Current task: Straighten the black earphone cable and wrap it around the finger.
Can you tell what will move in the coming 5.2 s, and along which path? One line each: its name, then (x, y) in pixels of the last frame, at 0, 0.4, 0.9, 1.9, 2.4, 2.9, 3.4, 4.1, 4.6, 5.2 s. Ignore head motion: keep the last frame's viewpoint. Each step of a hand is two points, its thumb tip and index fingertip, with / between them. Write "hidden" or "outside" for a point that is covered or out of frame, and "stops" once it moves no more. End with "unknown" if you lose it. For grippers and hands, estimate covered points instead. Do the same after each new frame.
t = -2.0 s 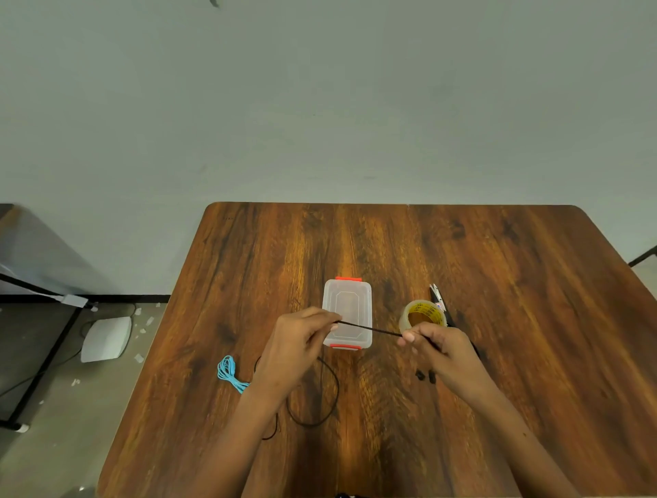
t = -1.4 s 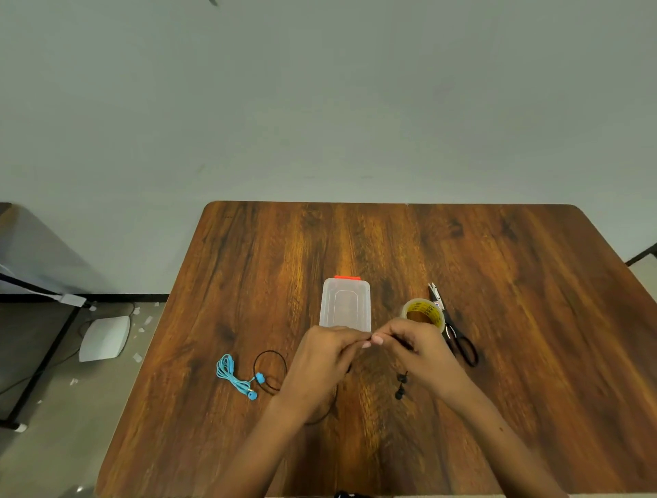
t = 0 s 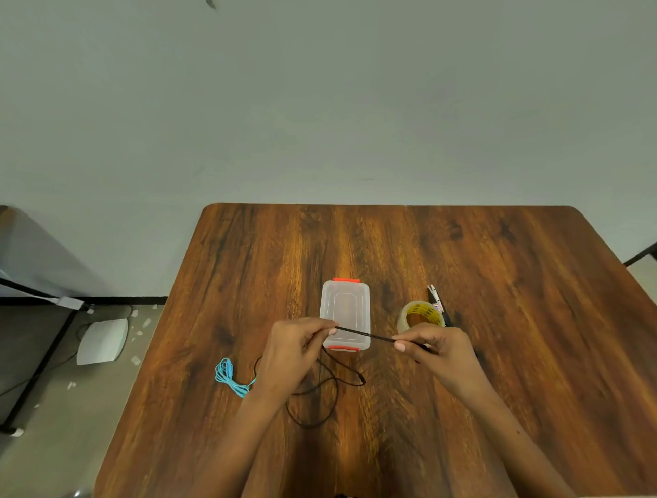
black earphones: (363, 334) (366, 356) (322, 390) (342, 355) (316, 336) (326, 348) (330, 343) (323, 335) (322, 344) (329, 363)
left hand: (330, 331)/(338, 321) (318, 340)/(323, 322) (293, 363)/(299, 355) (325, 319)/(336, 324) (322, 317)/(306, 280) (324, 347)/(330, 309) (333, 366)/(348, 327) (327, 330)/(316, 290) (332, 351)/(338, 308) (333, 380)/(354, 335)
right hand: (396, 346)/(392, 341) (395, 355)/(392, 353) (342, 370)/(341, 365) (334, 310)/(328, 307) (316, 348)/(309, 342) (333, 338)/(325, 332) (337, 318)/(336, 314) (327, 345)/(322, 356) (330, 351)/(326, 348) (342, 323)/(336, 325)

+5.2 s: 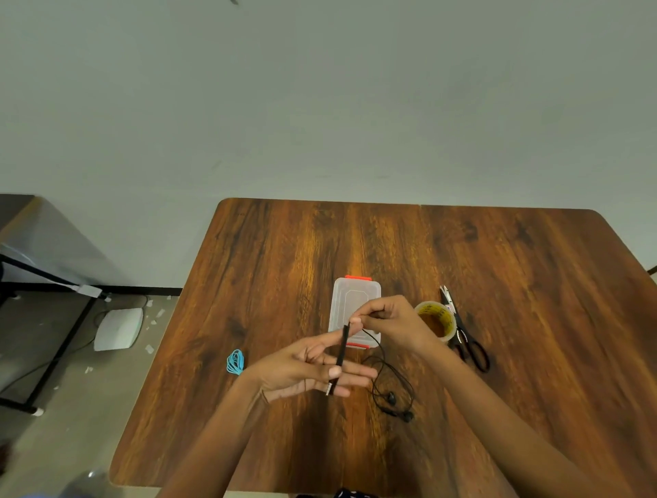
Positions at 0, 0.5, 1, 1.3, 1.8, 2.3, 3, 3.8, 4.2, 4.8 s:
black earphones: (340, 359) (329, 323) (338, 365) (344, 374) (329, 331) (335, 362) (340, 340) (336, 346) (352, 387) (341, 338)
left hand: (344, 376)/(366, 332) (338, 330)/(324, 294) (341, 383)/(361, 350) (343, 390)/(374, 351) (335, 335)/(323, 303) (340, 381)/(352, 343) (352, 353)/(354, 312) (344, 362)/(353, 322) (353, 405)/(380, 360) (350, 352)/(353, 310)
right hand: (353, 320)/(347, 322) (333, 352)/(333, 368) (352, 350)/(351, 345) (359, 329)/(354, 325) (332, 362)/(331, 376) (354, 349)/(348, 345) (354, 348)/(336, 339) (340, 362)/(337, 360) (358, 334)/(357, 331) (346, 342)/(332, 339)

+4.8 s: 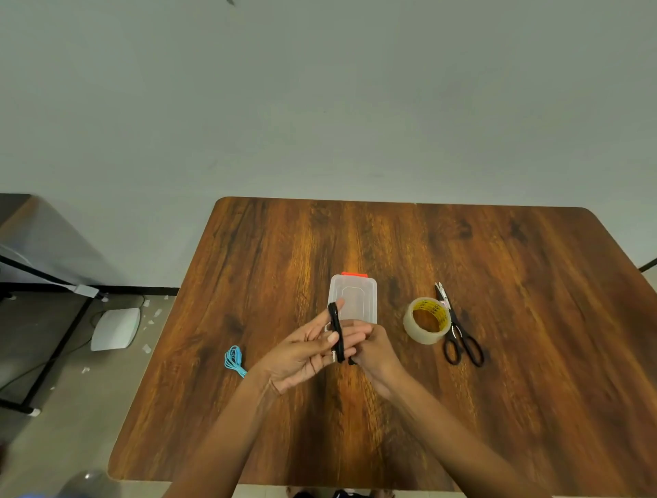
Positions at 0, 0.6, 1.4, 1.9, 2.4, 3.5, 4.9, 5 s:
black earphones: (337, 332) (322, 330) (336, 356) (337, 351) (335, 354) (334, 340) (382, 326) (388, 327)
left hand: (346, 343)/(348, 304) (332, 344)/(328, 297) (343, 362)/(353, 355) (336, 356)/(345, 344) (343, 362)/(351, 352) (342, 351)/(353, 345) (386, 325)/(393, 326) (392, 326)/(397, 326)
right hand: (342, 336)/(329, 333) (335, 358)/(331, 361) (356, 332)/(351, 339) (350, 351)/(347, 339) (346, 354)/(338, 339) (342, 353)/(336, 342) (428, 327)/(422, 328) (431, 332)/(428, 327)

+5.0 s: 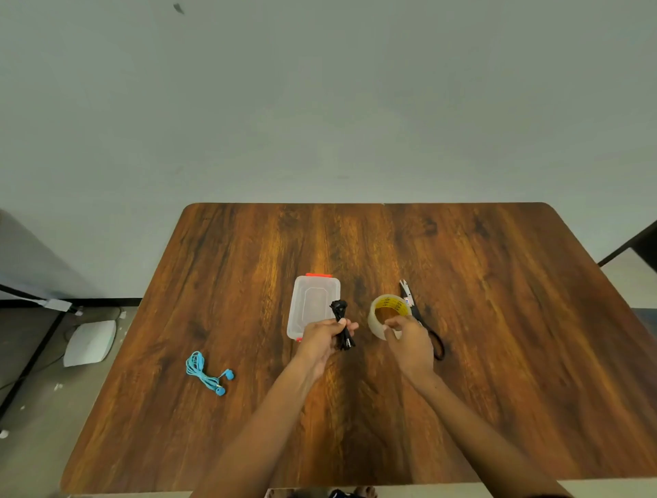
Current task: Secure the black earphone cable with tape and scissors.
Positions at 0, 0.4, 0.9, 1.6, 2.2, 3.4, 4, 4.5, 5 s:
black earphones: (342, 324) (350, 319) (340, 318) (355, 329) (355, 322) (377, 303) (361, 304) (346, 308) (326, 317)
roll of clear tape: (390, 315) (391, 321) (388, 334) (388, 341) (389, 335) (382, 316) (386, 315) (379, 320) (370, 322)
black-handled scissors: (418, 317) (418, 317) (418, 317) (418, 317) (418, 317) (415, 313) (421, 316) (411, 332) (380, 368)
left hand: (345, 323)/(351, 323) (352, 318)/(359, 317) (342, 315)/(354, 318) (357, 329)/(366, 333) (357, 320)/(365, 321) (382, 304)/(387, 305) (362, 304)/(367, 305) (348, 310)/(352, 311) (327, 318)/(331, 318)
right hand: (387, 328)/(385, 323) (396, 338)/(387, 327) (403, 335)/(395, 333) (403, 338)/(395, 336) (377, 350)/(387, 331) (412, 343)/(414, 329) (423, 331)/(428, 325) (419, 344)/(411, 349) (406, 387)/(380, 388)

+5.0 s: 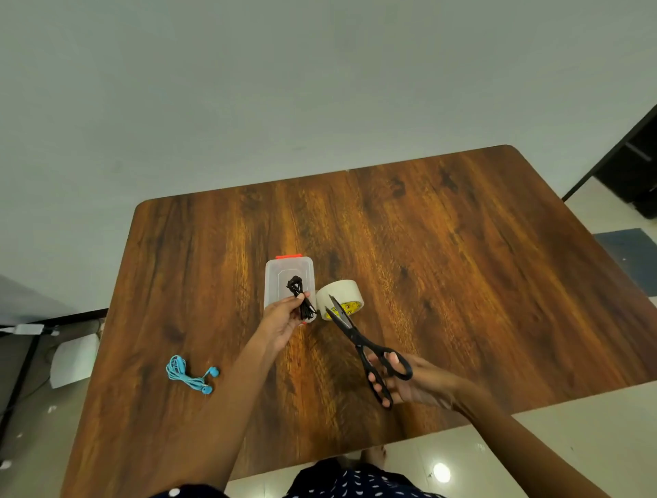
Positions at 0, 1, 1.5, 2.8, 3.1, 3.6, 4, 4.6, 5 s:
black earphones: (302, 298) (303, 297) (302, 295) (281, 292) (292, 292) (304, 298) stops
roll of clear tape: (340, 300) (343, 293) (341, 293) (354, 285) (354, 285) (354, 285) (378, 285) (353, 277) (350, 277)
black-handled scissors: (359, 342) (335, 327) (330, 320) (339, 282) (381, 258) (401, 281) (394, 275) stops
left hand: (303, 299)/(308, 298) (305, 297)/(312, 294) (305, 296)/(312, 293) (281, 292)/(289, 286) (292, 293)/(300, 287) (304, 298)/(314, 295) (305, 296)/(315, 293) stops
right hand: (386, 357)/(364, 359) (352, 346)/(338, 351) (348, 339)/(330, 347) (365, 300)/(341, 316) (383, 286)/(395, 280) (417, 307)/(413, 308) (388, 310)/(397, 312) (370, 280)/(376, 288) (352, 279)/(367, 297)

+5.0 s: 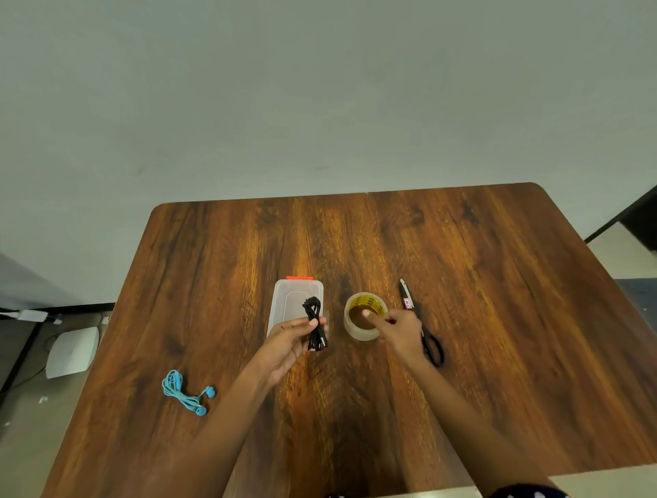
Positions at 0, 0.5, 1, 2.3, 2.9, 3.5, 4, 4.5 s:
black earphones: (315, 323) (321, 338) (317, 334) (321, 337) stops
cut piece of clear tape: hidden (332, 331) (328, 328) (342, 317) (331, 329) stops
left hand: (317, 324)/(328, 320) (323, 338)/(334, 335) (317, 334)/(330, 330) (325, 338)/(328, 330) (326, 337)/(329, 327) (324, 338)/(328, 328) (324, 337)/(332, 329) (327, 339)/(335, 330)
right hand: (364, 311)/(378, 333) (334, 327)/(330, 330) (332, 321)/(326, 329) (348, 311)/(346, 312) (338, 323)/(335, 323) stops

